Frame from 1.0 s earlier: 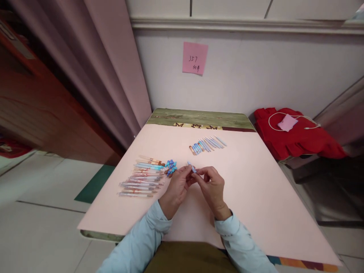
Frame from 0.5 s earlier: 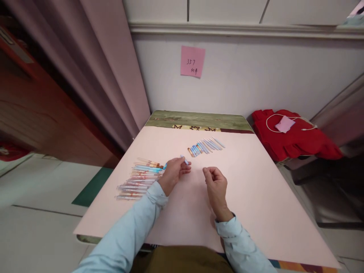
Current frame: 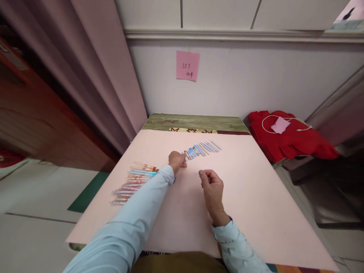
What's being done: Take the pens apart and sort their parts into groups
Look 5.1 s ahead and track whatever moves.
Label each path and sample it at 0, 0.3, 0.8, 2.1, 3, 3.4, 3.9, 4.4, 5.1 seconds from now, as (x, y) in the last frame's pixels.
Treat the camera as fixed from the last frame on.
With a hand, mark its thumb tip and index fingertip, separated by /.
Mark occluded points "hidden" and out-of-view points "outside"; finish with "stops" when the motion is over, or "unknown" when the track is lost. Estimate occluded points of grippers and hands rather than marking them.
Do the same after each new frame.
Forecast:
peach pen upper barrel with brown tip: (147, 168) (147, 168) (147, 168) hidden (146, 171) (146, 170) (150, 159) (177, 152) (196, 158)
peach pen lower barrel with refill: (136, 167) (136, 167) (136, 167) hidden (135, 169) (136, 169) (139, 160) (179, 170) (201, 176)
left hand: (187, 154)/(187, 158) (187, 153)/(187, 158) (185, 154)/(186, 158) (186, 150)/(185, 153) (131, 165)/(135, 162) (135, 165)/(140, 164) (137, 160)/(140, 162) (185, 172)/(183, 171) (197, 161)/(200, 161)
right hand: (201, 171)/(201, 177) (201, 171)/(201, 177) (200, 172)/(201, 177) (197, 173)/(198, 179) (153, 169)/(158, 171) (155, 169)/(159, 171) (163, 155)/(164, 158) (186, 157)/(186, 162) (203, 179)/(198, 177)

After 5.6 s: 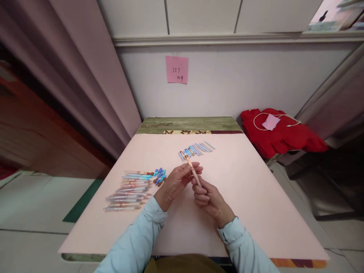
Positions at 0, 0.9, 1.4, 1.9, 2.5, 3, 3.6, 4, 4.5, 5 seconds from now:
peach pen upper barrel with brown tip: (188, 160) (186, 162) (184, 162) (183, 160) (182, 158) (177, 155) (169, 151) (172, 159) (173, 159) (177, 157)
peach pen lower barrel with refill: (196, 177) (192, 176) (192, 181) (190, 179) (190, 178) (189, 178) (210, 168) (205, 170) (201, 180) (199, 180)
left hand: (191, 165)/(197, 165) (192, 169)/(195, 171) (189, 169)/(193, 172) (188, 168)/(190, 170) (188, 166)/(189, 168) (184, 162)/(186, 163) (177, 155)/(178, 156) (179, 163)/(179, 165) (180, 162)/(176, 164) (182, 158)/(179, 161)
right hand: (198, 177)/(194, 183) (195, 177)/(191, 188) (197, 175)/(187, 188) (192, 178)/(189, 187) (189, 184)/(191, 185) (191, 180)/(186, 182) (209, 163)/(206, 163) (199, 171)/(200, 176) (195, 185)/(202, 186) (201, 184)/(201, 189)

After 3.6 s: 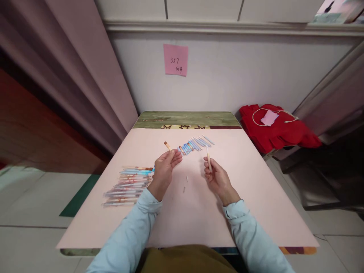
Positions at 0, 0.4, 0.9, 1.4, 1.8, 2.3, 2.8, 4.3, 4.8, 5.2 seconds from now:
peach pen upper barrel with brown tip: (168, 146) (171, 154) (172, 154) stops
peach pen lower barrel with refill: (209, 163) (205, 165) (200, 175) (198, 174) (202, 169) (218, 140) (218, 132) hidden hidden hidden
small white pen plunger: (187, 178) (187, 178) (187, 178) (187, 178) (187, 178) (187, 178) (187, 178) (191, 169) hidden hidden
left hand: (176, 150)/(178, 151) (178, 158)/(178, 160) (179, 157)/(174, 159) (181, 153)/(178, 156) (197, 193)/(194, 192) (195, 192)/(196, 195) (191, 176)/(189, 179) (174, 156)/(172, 162) (172, 155)/(172, 157) (146, 152)/(148, 154)
right hand: (209, 158)/(205, 158) (199, 166)/(200, 171) (194, 180)/(201, 180) (200, 178)/(200, 183) (201, 173)/(203, 179) (221, 140)/(220, 142) (219, 130)/(216, 132) (197, 171)/(197, 174) (178, 152)/(180, 155) (172, 162)/(173, 164)

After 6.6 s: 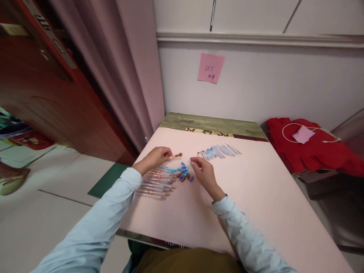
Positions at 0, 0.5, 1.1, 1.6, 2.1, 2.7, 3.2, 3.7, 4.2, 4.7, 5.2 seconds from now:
peach pen upper barrel with brown bear topper: (176, 156) (206, 153) (207, 160) (207, 156) (211, 155) (210, 156) (206, 157) (205, 156) (194, 151) (192, 149) (193, 153)
peach pen lower barrel with refill: (167, 159) (210, 171) (215, 177) (214, 178) (217, 181) (216, 177) (215, 182) (213, 180) (211, 181) (220, 178) (220, 180)
left hand: (171, 159)/(171, 159) (211, 164)/(208, 163) (214, 165)/(218, 163) (217, 164)/(215, 164) (219, 170)/(223, 172) (218, 170)/(219, 172) (215, 168)/(216, 172) (215, 168)/(214, 171) (204, 160)/(202, 161) (199, 156)/(195, 157) (202, 161)/(199, 162)
right hand: (192, 163)/(190, 160) (211, 172)/(203, 176) (215, 178)/(211, 183) (218, 173)/(208, 182) (218, 175)/(213, 183) (218, 177)/(212, 184) (216, 175)/(207, 183) (215, 177)/(207, 184) (213, 176)/(204, 183) (219, 173)/(214, 174) (223, 184)/(219, 179)

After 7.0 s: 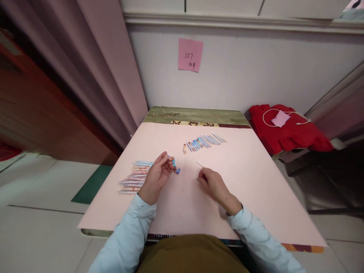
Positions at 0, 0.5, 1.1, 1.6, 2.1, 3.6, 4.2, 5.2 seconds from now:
peach pen upper barrel with brown bear topper: (169, 159) (169, 157) (168, 152) (172, 150) (184, 161) (193, 163) (201, 166) (198, 164)
peach pen lower barrel with refill: (201, 166) (191, 150) hidden hidden (194, 161) (200, 162) (201, 161) hidden
left hand: (169, 156)/(168, 153) (167, 154)/(165, 151) (168, 149)/(164, 147) (172, 147)/(168, 145) (183, 159)/(181, 156) (193, 166)/(196, 169) (202, 171)/(203, 176) (199, 169)/(200, 170)
right hand: (201, 178)/(200, 180) (192, 154)/(191, 155) (186, 150)/(186, 150) (188, 150)/(187, 150) (195, 163)/(195, 164) (200, 164)/(199, 163) (205, 160)/(200, 159) (203, 160)/(200, 159)

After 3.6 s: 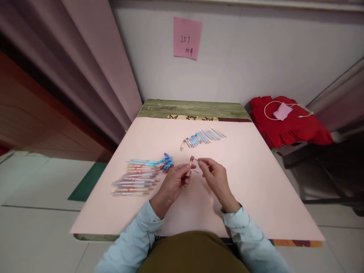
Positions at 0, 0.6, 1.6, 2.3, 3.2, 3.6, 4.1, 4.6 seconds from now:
peach pen upper barrel with brown bear topper: (191, 162) (200, 165) (197, 164) (173, 142) (180, 144) stops
peach pen lower barrel with refill: (198, 161) (200, 160) hidden (196, 157) (196, 161) (201, 165) (207, 170) hidden
left hand: (192, 165)/(195, 168) (201, 171)/(203, 176) (199, 169)/(199, 169) (178, 144)/(174, 147) (179, 148)/(179, 148) (179, 150)/(180, 150) (177, 146)/(178, 147) (170, 151)/(170, 150)
right hand: (199, 163)/(197, 161) (204, 159)/(199, 158) (202, 159)/(199, 157) (196, 157)/(194, 157) (198, 166)/(198, 168) (188, 147)/(190, 148) (183, 162)/(183, 163) (188, 145)/(189, 147)

